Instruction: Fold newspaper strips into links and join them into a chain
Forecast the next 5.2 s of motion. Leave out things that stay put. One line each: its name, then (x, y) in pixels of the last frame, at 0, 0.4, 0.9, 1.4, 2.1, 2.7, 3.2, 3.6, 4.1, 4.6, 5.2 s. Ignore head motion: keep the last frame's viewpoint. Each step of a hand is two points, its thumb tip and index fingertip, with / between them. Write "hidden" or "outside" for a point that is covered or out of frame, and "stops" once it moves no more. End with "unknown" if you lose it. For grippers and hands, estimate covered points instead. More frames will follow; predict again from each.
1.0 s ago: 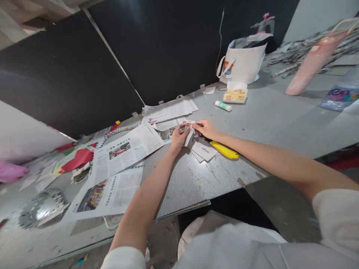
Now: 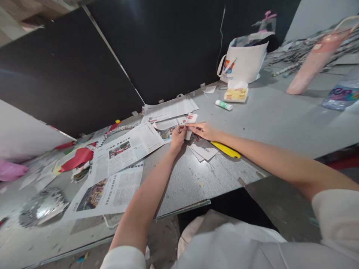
newspaper strip with red print: (191, 124) (193, 123) (192, 128) (190, 125) (190, 123) (191, 123) (192, 124) (192, 125) (193, 125) (188, 131) (193, 125)
left hand: (188, 124)/(187, 128) (191, 125)/(189, 130) (192, 126)/(189, 132) (183, 123)/(183, 130) (181, 122)/(183, 128) (189, 127)/(184, 125) (189, 128)/(185, 126) (187, 133)/(186, 129) (187, 133)/(187, 130) (174, 121)/(189, 127) (196, 129)/(193, 130)
right hand: (190, 130)/(185, 128) (191, 127)/(185, 126) (196, 118)/(192, 115) (194, 116)/(194, 121) (196, 115)/(196, 120) (198, 114)/(198, 119) (199, 119)/(198, 119) (201, 119)/(198, 120) (200, 118)/(198, 120) (198, 123)/(196, 125) (194, 118)/(193, 125)

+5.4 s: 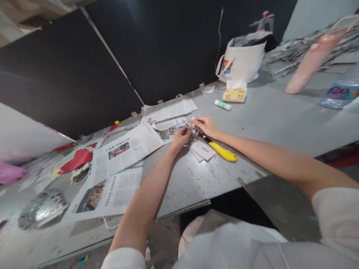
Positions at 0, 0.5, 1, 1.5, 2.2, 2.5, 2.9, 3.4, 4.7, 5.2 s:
right hand: (192, 120)/(194, 128) (191, 121)/(197, 130) (190, 124)/(196, 132) (190, 123)/(197, 133) (197, 112)/(199, 125) (188, 124)/(199, 131) (191, 121)/(202, 128) (195, 115)/(202, 123) (198, 124)/(196, 125) (194, 119)/(193, 122)

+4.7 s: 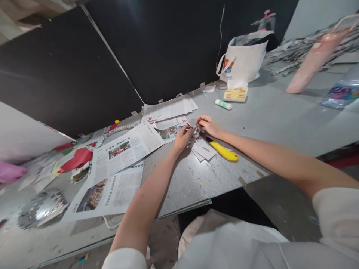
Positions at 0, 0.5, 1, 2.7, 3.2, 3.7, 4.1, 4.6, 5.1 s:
newspaper strip with red print: (195, 128) (194, 126) (194, 126) (195, 124) (198, 119) (198, 120) (198, 120) (199, 115) (193, 111)
right hand: (198, 124)/(196, 125) (194, 118)/(194, 121) (193, 119)/(198, 129) (197, 113)/(200, 126) (191, 120)/(197, 129) (197, 112)/(200, 122) (196, 113)/(198, 124) (195, 113)/(202, 124) (189, 113)/(188, 120)

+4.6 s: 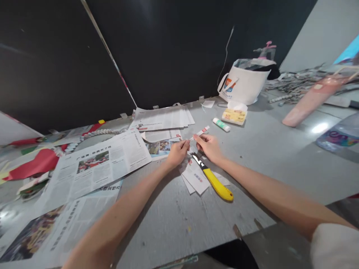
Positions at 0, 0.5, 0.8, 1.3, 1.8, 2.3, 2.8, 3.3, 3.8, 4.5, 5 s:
newspaper strip with red print: (196, 137) (191, 129) (191, 131) (188, 135) (185, 140) (187, 137) (188, 142) (188, 140) (188, 139) (188, 140) (186, 144)
left hand: (190, 140)/(187, 151) (187, 135)/(185, 147) (187, 136)/(186, 148) (186, 136)/(187, 148) (183, 134)/(185, 149) (187, 136)/(184, 146) (188, 137)/(183, 146) (187, 137)/(183, 146) (187, 139)/(183, 147) (187, 140)/(183, 147) (186, 134)/(184, 144)
right hand: (193, 134)/(198, 147) (186, 131)/(183, 138) (185, 133)/(184, 141) (186, 134)/(183, 135) (188, 139)/(181, 136) (188, 131)/(186, 136) (186, 130)/(194, 144) (188, 130)/(194, 145) (188, 130)/(194, 145) (187, 131)/(195, 143) (184, 137)/(190, 149)

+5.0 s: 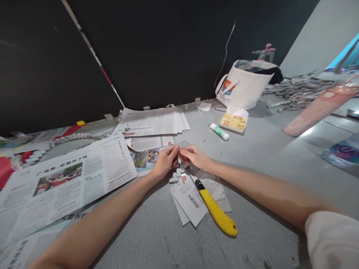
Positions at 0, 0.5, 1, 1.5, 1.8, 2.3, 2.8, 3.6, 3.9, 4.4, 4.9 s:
newspaper strip with red print: (179, 156) (178, 155) (178, 154) (177, 151) (175, 148) (177, 150) (176, 149) (171, 145) (172, 143) (173, 145) (173, 145)
right hand: (177, 148)/(184, 162) (177, 147)/(183, 162) (178, 147)/(184, 163) (175, 148)/(176, 149) (176, 151)/(175, 147) (180, 145)/(181, 145) (180, 149)/(178, 150) (176, 149)/(179, 154) (176, 148)/(180, 153) (177, 147)/(183, 153) (174, 152)/(182, 156)

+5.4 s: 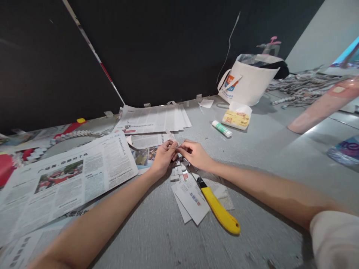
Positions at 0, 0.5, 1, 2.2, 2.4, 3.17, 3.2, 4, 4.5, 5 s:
left hand: (178, 141)/(175, 149) (180, 143)/(178, 150) (178, 140)/(177, 148) (181, 147)/(177, 157) stops
right hand: (176, 148)/(184, 155) (176, 148)/(183, 156) (182, 141)/(181, 143) (183, 146)/(173, 144) (184, 146)/(173, 145) stops

